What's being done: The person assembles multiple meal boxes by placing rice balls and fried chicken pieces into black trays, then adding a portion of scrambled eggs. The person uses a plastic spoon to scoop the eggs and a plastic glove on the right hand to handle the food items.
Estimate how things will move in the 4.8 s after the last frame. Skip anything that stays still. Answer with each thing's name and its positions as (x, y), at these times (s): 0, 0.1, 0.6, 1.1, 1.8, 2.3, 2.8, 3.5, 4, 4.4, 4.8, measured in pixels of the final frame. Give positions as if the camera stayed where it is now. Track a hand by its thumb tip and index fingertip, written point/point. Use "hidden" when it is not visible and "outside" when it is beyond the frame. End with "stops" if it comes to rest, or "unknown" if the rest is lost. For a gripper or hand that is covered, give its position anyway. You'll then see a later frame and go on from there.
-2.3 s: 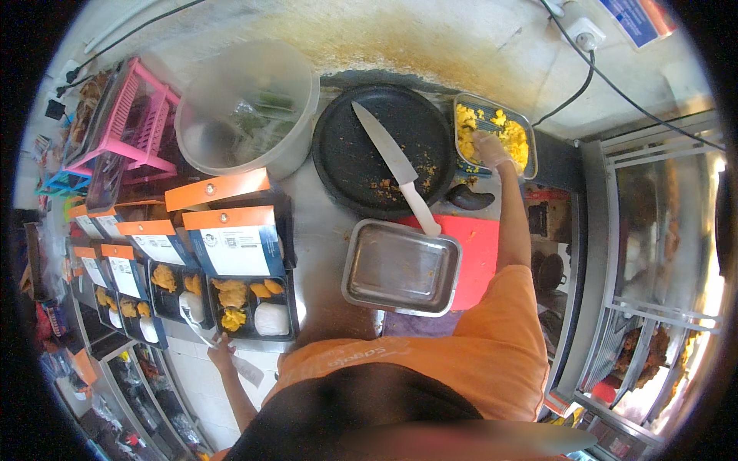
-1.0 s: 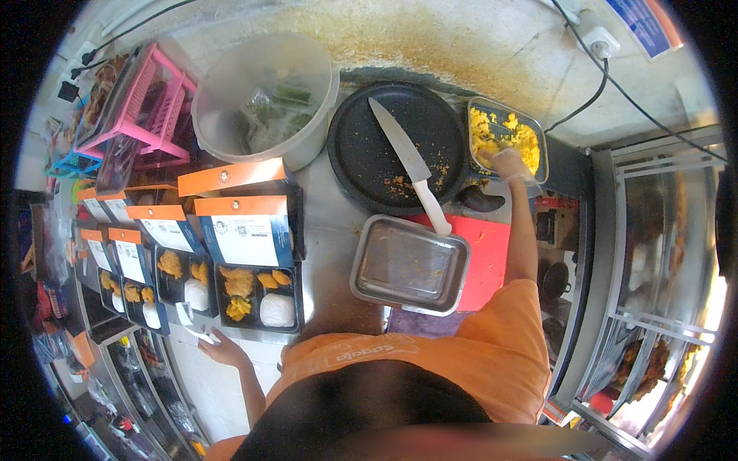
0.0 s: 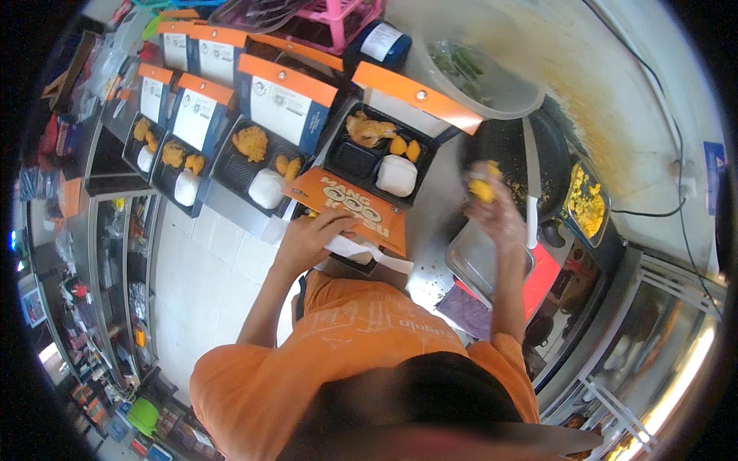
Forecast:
small metal measuring scoop: (482, 180) (420, 158) (361, 145) (434, 161) (592, 222) (583, 220) (567, 191) (568, 196) (571, 202) (566, 195) (574, 196)
long white paper receipt: (355, 248) (348, 254) (344, 256) (350, 246) (414, 268) (421, 266) (421, 261) (413, 258) (397, 253) (381, 254) (389, 253)
meal box with orange and blue lid: (348, 219) (349, 219) (351, 219) (354, 211) (357, 187) stops
left hand: (341, 236)/(356, 217) (335, 248)/(353, 226) (339, 261)/(354, 230) (346, 238)/(366, 214) (420, 244)/(434, 233) (424, 246)/(440, 235) (421, 245)/(438, 229) (409, 240)/(431, 226) (390, 235)/(415, 220) (376, 234)/(393, 219) (375, 235)/(395, 219)
right hand: (494, 180)/(481, 180) (427, 163)/(420, 165) (377, 165)/(371, 134) (442, 184)/(439, 168) (593, 228)/(590, 228) (574, 222)/(573, 223) (566, 198)/(564, 195) (560, 193)/(568, 193) (567, 199)/(576, 200) (559, 201)/(568, 194) (567, 204)/(573, 205)

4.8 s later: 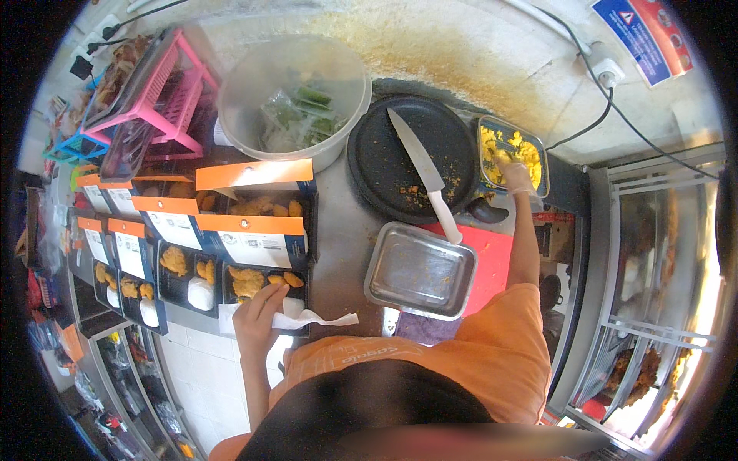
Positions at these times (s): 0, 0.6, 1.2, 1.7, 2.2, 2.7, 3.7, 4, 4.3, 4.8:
small metal measuring scoop: (502, 158) (316, 202) (171, 268) (186, 264) (485, 174) (526, 164) (498, 157) (523, 168) (521, 155) (184, 211)
long white paper receipt: (294, 319) (194, 317) (178, 296) (175, 298) (218, 297) (468, 179) (476, 176) (419, 226) (187, 223) (178, 296)
meal box with orange and blue lid: (184, 248) (184, 248) (184, 248) (184, 248) (184, 248) (184, 248) (184, 248) (184, 248) (184, 248) (182, 272)
left hand: (279, 308)/(283, 289) (215, 317)/(210, 310) (193, 292)/(188, 291) (190, 293)/(187, 294) (236, 284)/(233, 273) (478, 168)/(475, 176) (480, 178)/(476, 189) (420, 235)/(433, 237) (196, 244)/(196, 225) (173, 293)/(170, 282)
right hand: (498, 169)/(506, 167) (317, 214)/(324, 204) (188, 278)/(173, 260) (200, 270)/(192, 256) (489, 197)/(488, 179) (526, 172)/(530, 170) (508, 171)/(507, 172) (529, 171)/(524, 169) (524, 173)/(521, 171) (202, 229)/(203, 223)

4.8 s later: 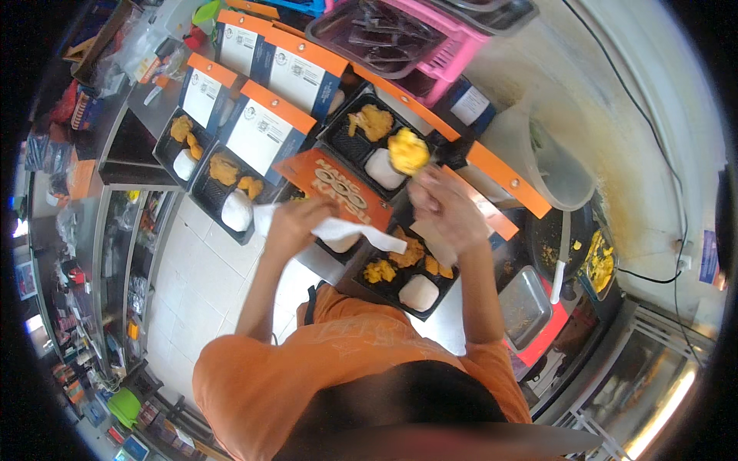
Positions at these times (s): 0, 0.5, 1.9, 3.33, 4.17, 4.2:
small metal measuring scoop: (408, 152) (366, 131) (601, 304) (597, 272) (603, 253) (600, 247)
long white paper receipt: (332, 227) (337, 237) (404, 245) (586, 254) (589, 246) (589, 242)
meal box with orange and blue lid: (334, 198) (339, 200) (349, 181) stops
left hand: (322, 219)/(334, 209) (335, 233)/(344, 219) (381, 263)/(386, 242) (587, 266)/(584, 261) (594, 246)/(592, 246) (596, 242)/(594, 239)
right hand: (426, 186)/(422, 178) (376, 154)/(376, 128) (597, 318)/(601, 311) (595, 270)/(594, 272) (594, 265)/(603, 260) (590, 261)/(599, 256)

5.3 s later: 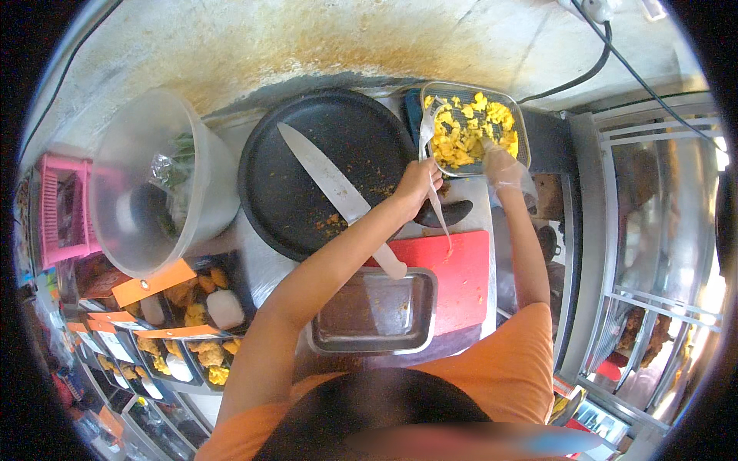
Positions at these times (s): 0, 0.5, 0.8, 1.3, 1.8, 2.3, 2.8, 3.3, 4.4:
small metal measuring scoop: (487, 144) (446, 154) (451, 157) (414, 164) (134, 376) (137, 372) (128, 370) (452, 181) (461, 147)
long white paper receipt: (430, 176) (430, 178) (434, 181) (208, 350) (146, 392) (149, 385) (151, 405) (212, 318) (428, 167)
left hand: (434, 157)/(440, 164) (432, 155)/(437, 161) (435, 160)/(438, 166) (211, 363)/(240, 341) (150, 390)/(151, 387) (153, 383)/(152, 379) (147, 401)/(149, 394) (206, 321)/(239, 278) (431, 142)/(428, 156)
right hand: (485, 149)/(485, 146) (457, 165)/(459, 165) (469, 163)/(473, 169) (428, 188)/(426, 189) (142, 377)/(148, 376) (149, 371)/(145, 368) (140, 379)/(142, 374) (465, 219)/(455, 212) (465, 153)/(465, 146)

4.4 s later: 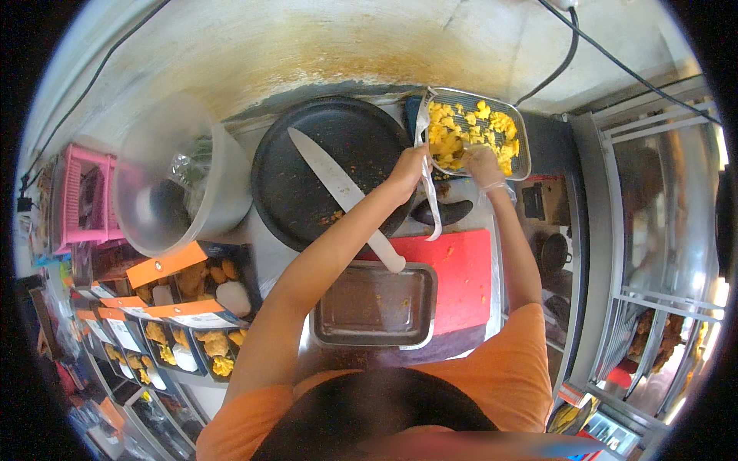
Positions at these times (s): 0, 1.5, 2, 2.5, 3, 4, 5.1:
small metal measuring scoop: (460, 151) (449, 151) (463, 156) (385, 142) (88, 292) (128, 329) (511, 172)
long white paper receipt: (426, 168) (438, 170) (392, 209) (120, 343) (119, 318) (139, 367) (92, 332)
meal box with orange and blue lid: (133, 350) (133, 350) (133, 350) (133, 350) (139, 354) (133, 366) (126, 351)
rectangular container of scrambled eggs: (476, 135) (469, 130) (461, 135) stops
left hand: (428, 144)/(425, 158) (430, 145)/(439, 152) (390, 224)/(419, 214) (128, 354)/(120, 345) (122, 325)/(116, 316) (138, 368)/(132, 370) (104, 330)/(96, 323)
right hand: (465, 156)/(464, 150) (450, 158)/(452, 156) (474, 158)/(468, 151) (404, 194)/(401, 163) (106, 317)/(105, 305) (136, 330)/(137, 325) (505, 184)/(504, 184)

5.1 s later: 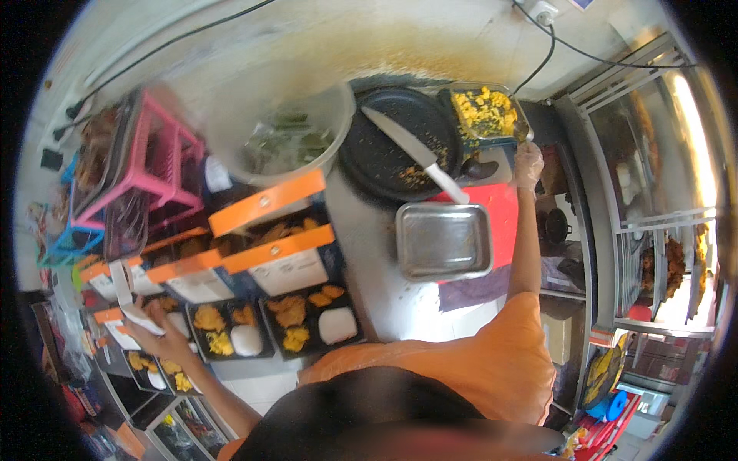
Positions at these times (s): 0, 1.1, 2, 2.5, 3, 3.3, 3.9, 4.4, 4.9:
small metal measuring scoop: (522, 133) (508, 118) (493, 109) (471, 133) (490, 130) (497, 125) (292, 174) (162, 228) (134, 253)
long white paper receipt: (134, 309) (474, 140) (469, 143) (472, 148) (466, 145) (390, 237) (153, 324) (130, 292) (139, 326)
meal box with orange and blue lid: (144, 280) (144, 280) (144, 280) (144, 280) (144, 280) (144, 280) (144, 280) (146, 281) (144, 297)
left hand: (152, 305)/(141, 297) (471, 121)/(473, 136) (462, 127)/(471, 134) (461, 129)/(470, 133) (459, 121)/(465, 127) (354, 261)/(371, 251) (148, 332)/(144, 323) (133, 295)/(127, 282) (135, 325)/(131, 309)
right hand: (520, 141)/(518, 142) (508, 118)/(509, 120) (489, 117)/(488, 117) (485, 142)/(482, 141) (496, 139)/(490, 137) (511, 137)/(499, 133) (317, 212)/(313, 195) (172, 254)/(180, 245) (131, 264)/(143, 257)

